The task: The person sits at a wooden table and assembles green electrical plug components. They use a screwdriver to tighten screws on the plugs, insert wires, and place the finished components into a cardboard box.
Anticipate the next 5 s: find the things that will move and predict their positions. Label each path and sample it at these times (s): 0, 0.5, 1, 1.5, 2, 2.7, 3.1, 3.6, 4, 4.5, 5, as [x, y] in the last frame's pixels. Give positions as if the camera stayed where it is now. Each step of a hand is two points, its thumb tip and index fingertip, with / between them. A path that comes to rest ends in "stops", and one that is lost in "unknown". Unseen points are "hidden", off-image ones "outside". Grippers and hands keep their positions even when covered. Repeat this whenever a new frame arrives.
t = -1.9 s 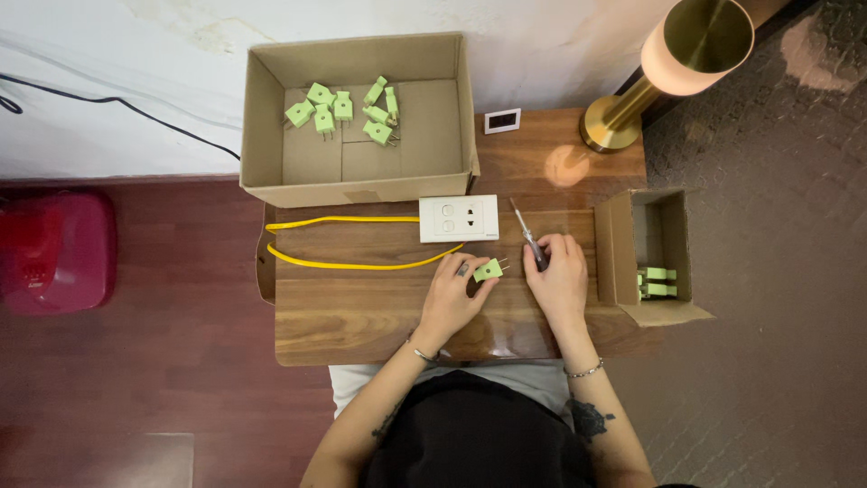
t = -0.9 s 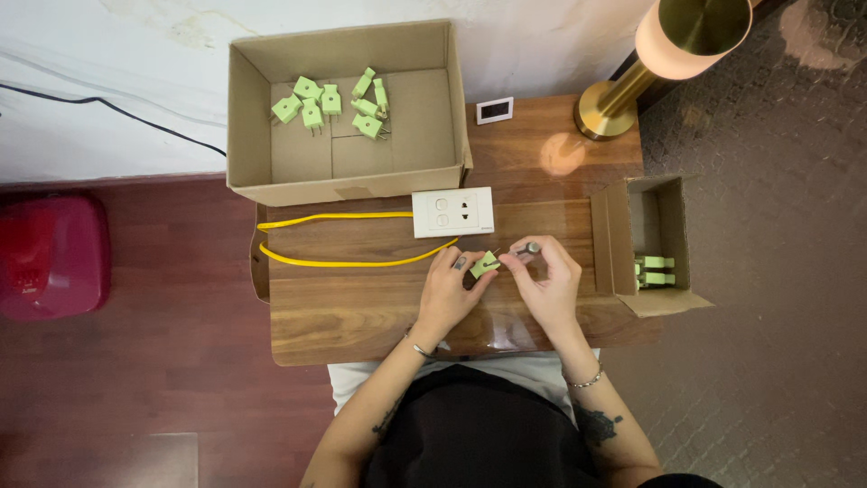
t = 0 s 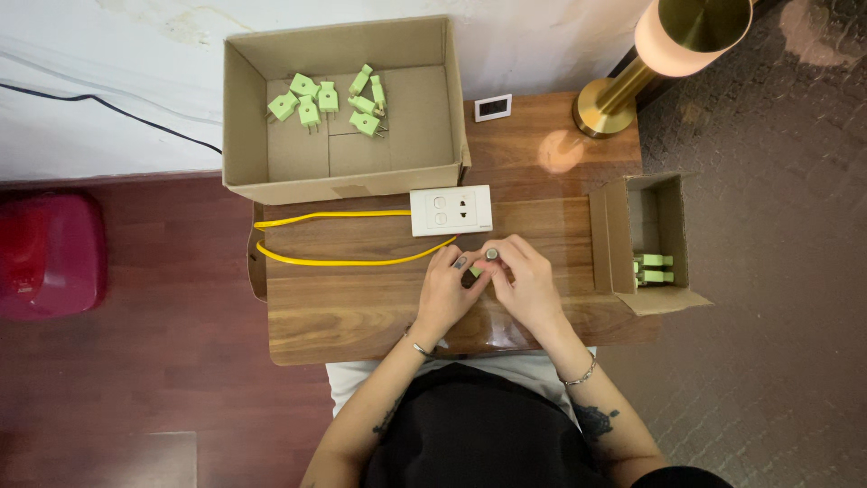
right hand: [480, 259]/[481, 256] [503, 261]/[492, 253] [489, 260]/[493, 249] [487, 275]/[473, 250] [497, 260]/[479, 248] [492, 261]/[480, 236] [488, 262]/[489, 252] [484, 266]/[489, 242] [492, 259]/[486, 252] [484, 271]/[484, 258] [501, 261]/[481, 236]

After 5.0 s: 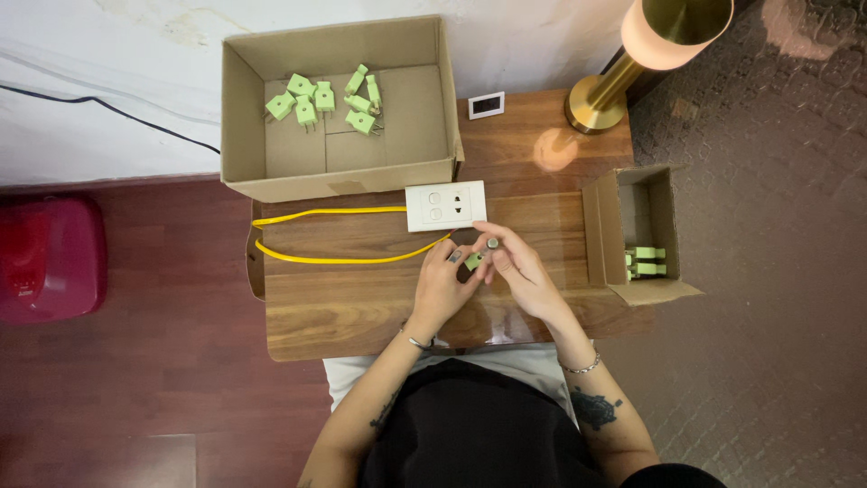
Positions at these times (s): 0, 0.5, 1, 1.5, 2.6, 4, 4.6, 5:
right hand: [495, 251]/[475, 228] [493, 249]/[473, 245] [476, 258]/[476, 247] [484, 252]/[480, 229] [492, 247]/[475, 230] [485, 252]/[473, 244] [479, 256]/[481, 246] [492, 247]/[476, 232]

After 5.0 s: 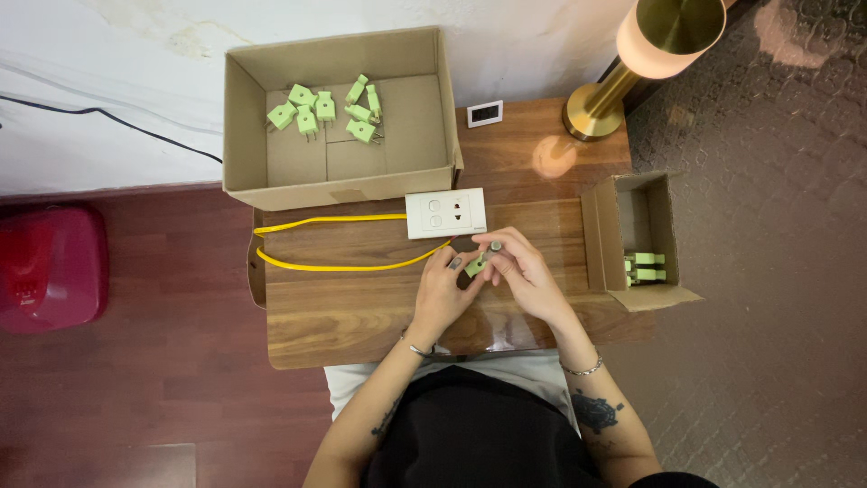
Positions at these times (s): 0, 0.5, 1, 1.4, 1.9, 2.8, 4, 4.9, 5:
clear-handled screwdriver: [490, 251] [493, 257] [495, 254] [493, 255] [492, 254] [534, 219] stops
right hand: [492, 254]/[476, 239] [483, 262]/[479, 254] [483, 264]/[481, 245] [488, 258]/[478, 249] [488, 258]/[480, 244] [537, 236]/[541, 233] [488, 279]/[488, 262] [486, 289]/[484, 267] [487, 288]/[484, 266]

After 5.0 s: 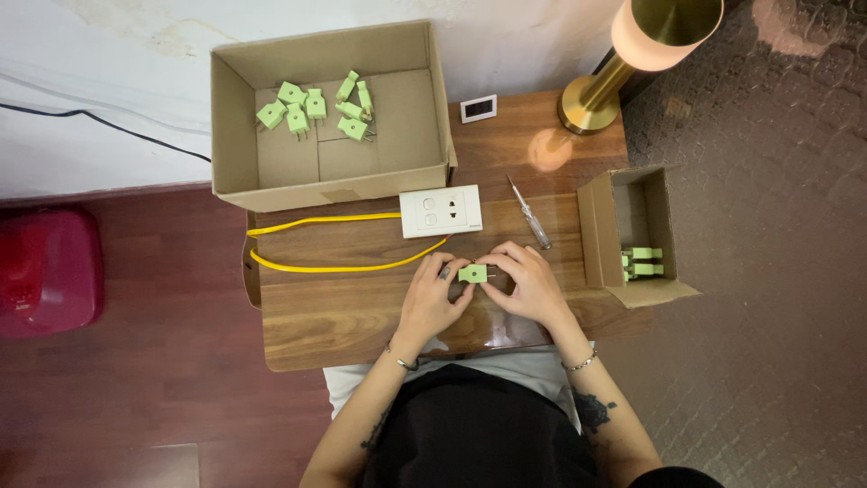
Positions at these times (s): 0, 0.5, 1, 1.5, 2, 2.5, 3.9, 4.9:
green plug cover: [473, 272] [476, 274] [491, 248] [481, 252] [480, 252] [479, 252] [485, 243] [484, 243]
right hand: [482, 286]/[479, 264] [481, 286]/[480, 266] [492, 262]/[496, 240] [494, 256]/[486, 250] [495, 256]/[483, 246] [493, 257]/[481, 248] [495, 254]/[492, 244] [497, 270]/[495, 268]

